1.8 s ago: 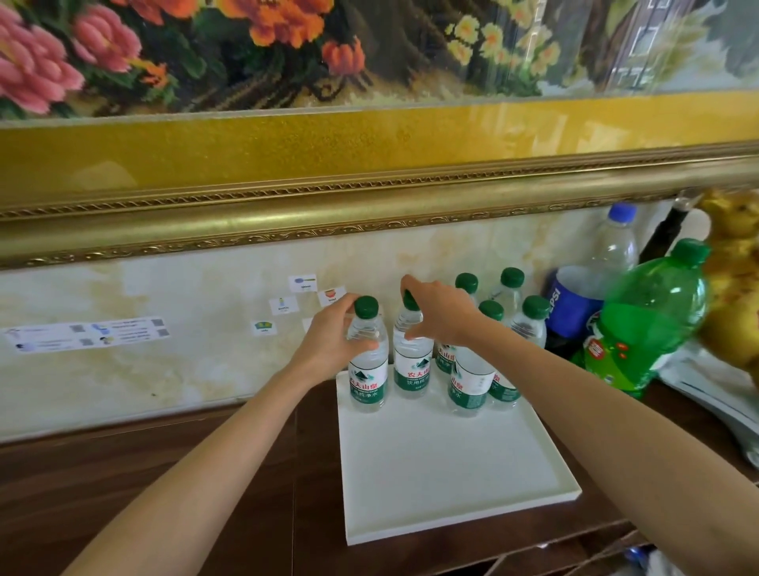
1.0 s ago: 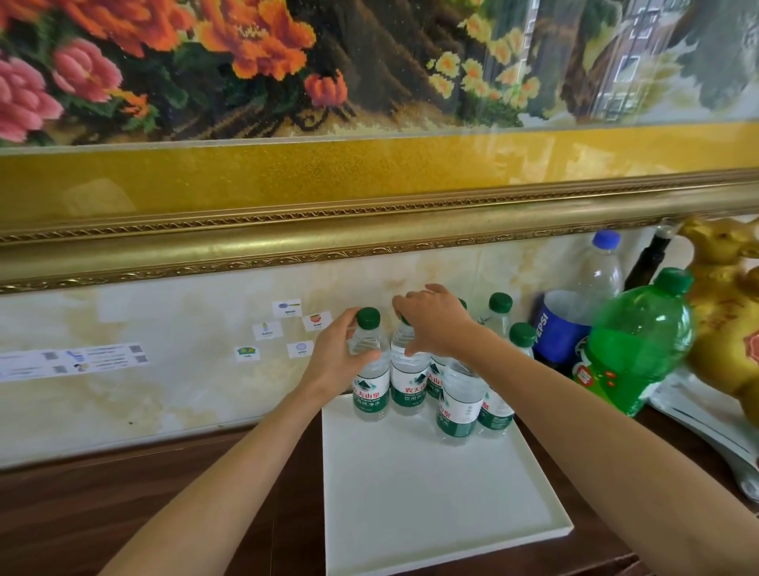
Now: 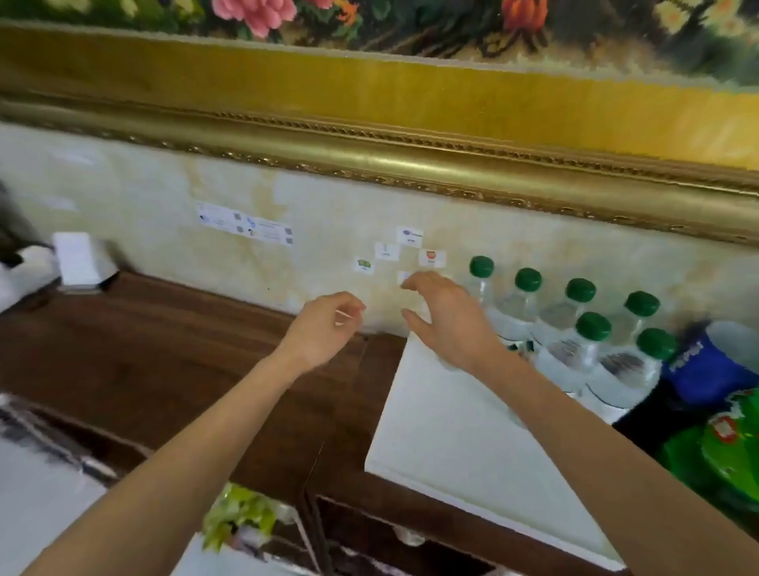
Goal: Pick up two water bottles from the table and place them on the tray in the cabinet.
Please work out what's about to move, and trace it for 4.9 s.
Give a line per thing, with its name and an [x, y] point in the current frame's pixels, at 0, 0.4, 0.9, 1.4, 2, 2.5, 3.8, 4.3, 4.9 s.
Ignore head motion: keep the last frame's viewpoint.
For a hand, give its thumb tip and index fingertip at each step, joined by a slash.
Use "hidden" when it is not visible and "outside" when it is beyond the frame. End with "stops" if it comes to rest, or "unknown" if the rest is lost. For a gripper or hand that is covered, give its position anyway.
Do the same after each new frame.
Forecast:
left hand: [357, 318]/[363, 313] outside unknown
right hand: [406, 312]/[404, 288] [144, 562]/[127, 530] unknown

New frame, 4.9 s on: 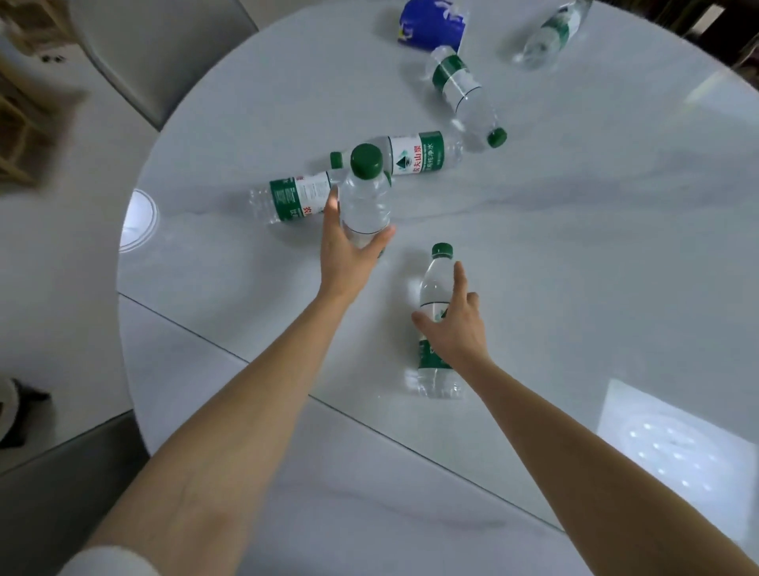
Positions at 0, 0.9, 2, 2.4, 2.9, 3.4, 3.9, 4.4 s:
green-capped water bottle: [366, 200] [737, 501] outside outside outside outside outside outside
green-capped water bottle: [439, 323] outside hidden outside outside outside outside outside
left hand: [394, 228]/[345, 195] outside/[749, 463] unknown
right hand: [418, 310]/[460, 264] outside unknown

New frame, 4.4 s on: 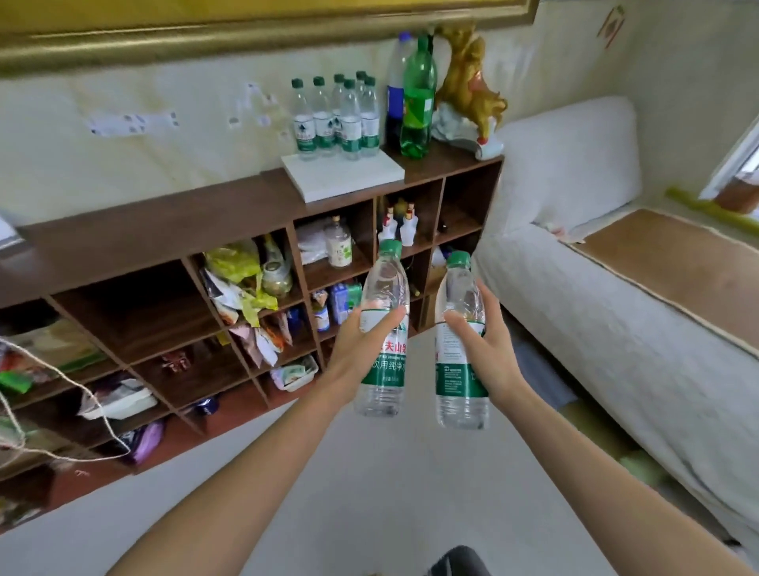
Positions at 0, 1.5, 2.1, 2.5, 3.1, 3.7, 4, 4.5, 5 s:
green-capped water bottle: [383, 330] [305, 123] [307, 123] [307, 123] [307, 126] [311, 121] stops
green-capped water bottle: [460, 342] [340, 144] [333, 147] [331, 150] [332, 144] [331, 144] [332, 142] [329, 133] [329, 133]
left hand: [405, 310]/[396, 310] [316, 139]/[301, 125] [317, 132]/[301, 119] [315, 132]/[301, 119] [315, 142]/[300, 123] [321, 137]/[303, 122] [321, 136]/[303, 122] [285, 126]/[275, 119] [272, 220]/[263, 221]
right hand: [447, 311]/[471, 279] [328, 125]/[337, 99] [328, 121]/[327, 84] [329, 122]/[324, 91] [331, 119]/[327, 87] [332, 119]/[326, 85] [330, 116]/[324, 81] [320, 109]/[317, 92] [290, 204]/[276, 199]

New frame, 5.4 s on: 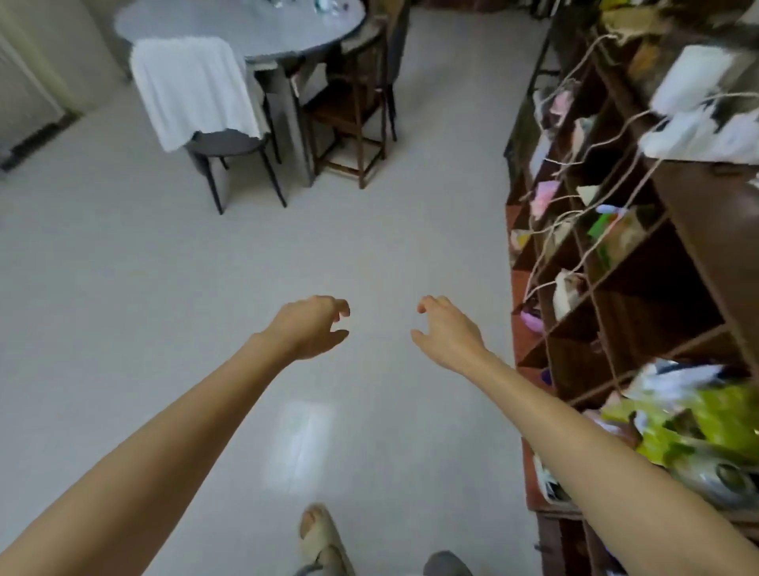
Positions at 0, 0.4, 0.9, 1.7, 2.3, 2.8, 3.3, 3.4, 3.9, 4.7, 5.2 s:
green-capped water bottle: hidden [329, 4] [329, 4] [329, 4] [329, 4] [329, 4] [329, 4] [329, 4] [329, 4] [298, 6] [295, 9]
green-capped water bottle: hidden outside outside outside outside outside outside outside outside outside [284, 12]
left hand: [348, 328]/[349, 310] [136, 245]/[140, 233] [47, 130]/[47, 127] [200, 45]/[205, 46] [307, 5]/[312, 5] outside outside outside outside [302, 7]/[294, 9] [298, 10]/[289, 10]
right hand: [414, 324]/[421, 306] [197, 225]/[207, 215] [96, 117]/[105, 115] [229, 43]/[237, 44] outside/[333, 0] outside outside outside outside outside [295, 2]/outside

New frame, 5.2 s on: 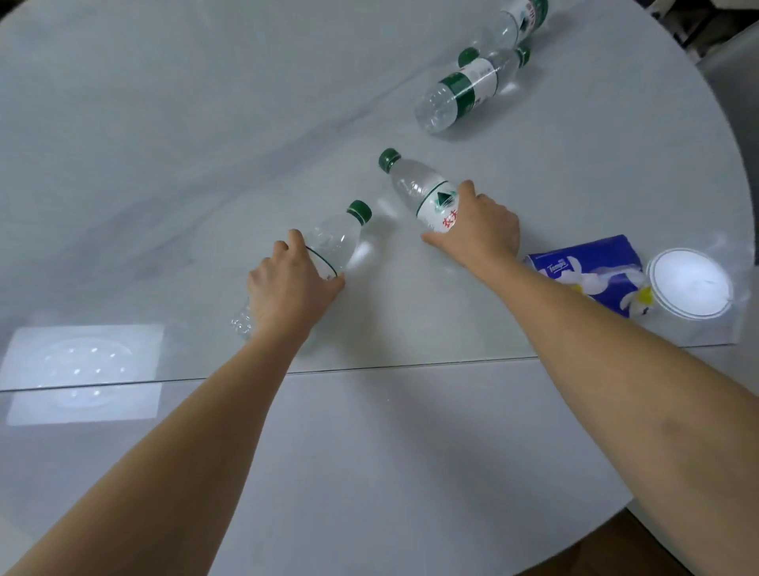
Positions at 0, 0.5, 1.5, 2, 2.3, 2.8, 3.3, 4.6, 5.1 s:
green-capped water bottle: [308, 267] [207, 346] hidden hidden hidden hidden hidden hidden hidden
green-capped water bottle: [432, 200] [404, 285] hidden hidden hidden hidden hidden hidden hidden
left hand: [338, 272]/[294, 247] [241, 316]/[226, 328] unknown
right hand: [425, 233]/[466, 195] [365, 318]/[401, 309] unknown

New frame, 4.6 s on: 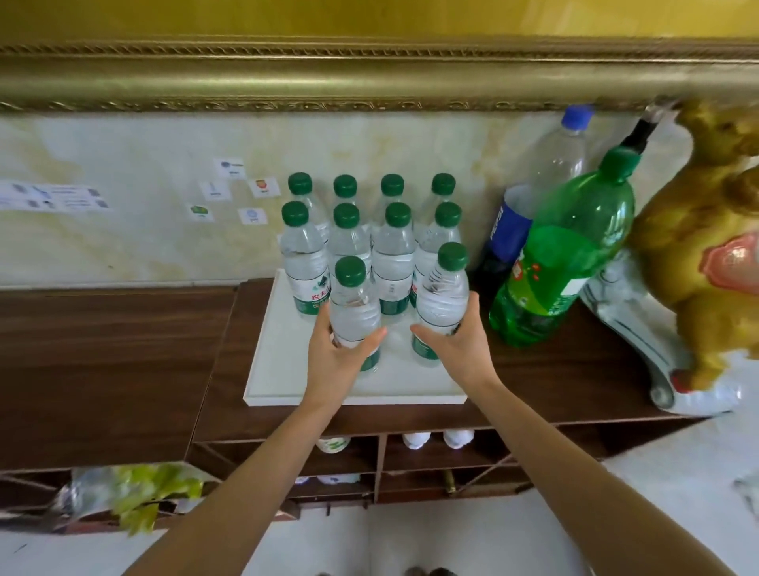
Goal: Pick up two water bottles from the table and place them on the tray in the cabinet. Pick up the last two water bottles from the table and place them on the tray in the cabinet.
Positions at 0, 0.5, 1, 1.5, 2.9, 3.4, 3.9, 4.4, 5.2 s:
green-capped water bottle: [355, 314] [363, 315] [381, 301] [398, 295] [373, 354] hidden hidden hidden hidden
left hand: [383, 332]/[351, 296] [382, 360]/[356, 320] [396, 347]/[370, 308] [415, 337]/[385, 299] outside outside outside unknown
right hand: [413, 329]/[445, 294] [418, 339]/[449, 311] [419, 331]/[450, 299] [425, 344]/[452, 320] [133, 551]/[142, 532] outside outside outside outside

